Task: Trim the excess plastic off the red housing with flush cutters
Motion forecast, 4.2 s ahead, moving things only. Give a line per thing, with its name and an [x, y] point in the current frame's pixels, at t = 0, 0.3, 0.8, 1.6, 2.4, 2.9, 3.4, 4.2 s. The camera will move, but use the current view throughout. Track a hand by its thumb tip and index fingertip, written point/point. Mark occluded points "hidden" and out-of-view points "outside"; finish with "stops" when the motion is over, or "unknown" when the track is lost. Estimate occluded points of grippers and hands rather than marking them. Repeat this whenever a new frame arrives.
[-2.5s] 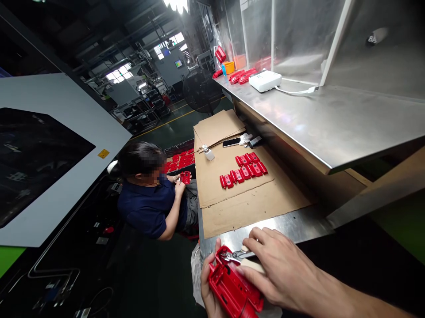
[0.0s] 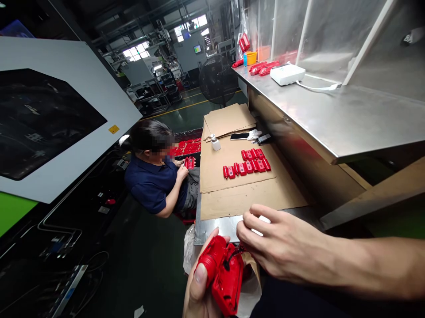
red plastic housing: [222, 274] [221, 276] [220, 272] [224, 278] [221, 274] [224, 265] [221, 263] [244, 273]
white-handled flush cutters: [244, 246] [243, 248] [243, 245] [244, 245] [244, 245] [244, 243] [254, 235] [270, 252]
left hand: [199, 258]/[214, 239] [197, 261]/[213, 237] [196, 257]/[211, 237] [196, 283]/[213, 236] [200, 269]/[215, 235] [204, 252]/[220, 235] [194, 246]/[213, 230] [233, 251]/[227, 233]
right hand: [241, 249]/[242, 240] [242, 251]/[246, 244] [244, 247]/[251, 244] [246, 250]/[246, 243] [245, 253]/[246, 244] [245, 250]/[252, 247] [253, 251]/[252, 226] [253, 249]/[262, 255]

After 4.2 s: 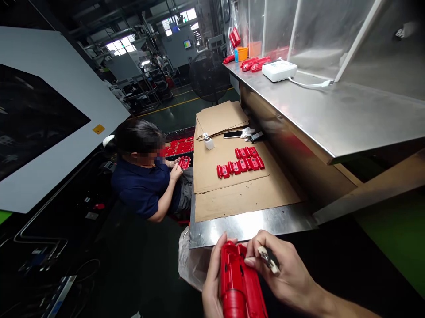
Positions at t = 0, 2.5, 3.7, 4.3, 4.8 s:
red plastic housing: [240, 283] hidden [224, 264] [237, 271] [201, 267]
white-handled flush cutters: [267, 258] [252, 242] [245, 236] [250, 254] [291, 244]
right hand: [249, 256]/[258, 261] [256, 244]/[251, 228] [248, 231]/[252, 228] [255, 254]/[252, 253] [312, 254]/[298, 248]

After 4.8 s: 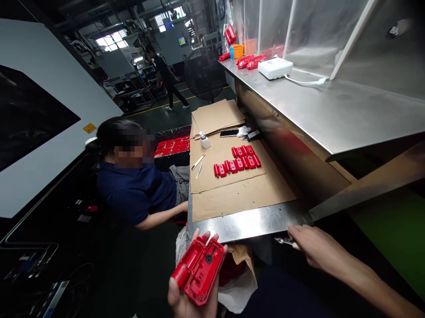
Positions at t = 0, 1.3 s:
red plastic housing: [199, 269] [211, 294]
white-handled flush cutters: [288, 241] [227, 316]
left hand: [170, 282]/[192, 242] [175, 282]/[225, 250]
right hand: [308, 250]/[296, 245] outside/[217, 297]

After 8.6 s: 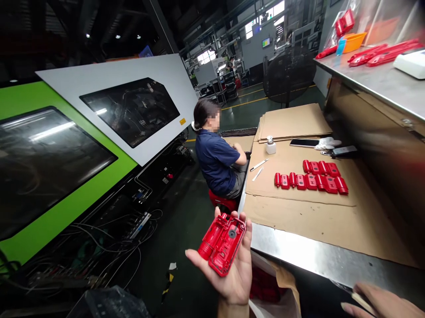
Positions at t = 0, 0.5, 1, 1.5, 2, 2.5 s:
red plastic housing: [222, 243] [240, 249] [266, 264] [272, 254] [276, 244] [284, 176]
white-handled flush cutters: hidden [334, 251] [341, 240] stops
left hand: [185, 252]/[219, 212] [222, 242]/[243, 212] [277, 187]/[270, 184] [281, 149]/[278, 147] [285, 153]/[281, 152] [288, 171]/[283, 167]

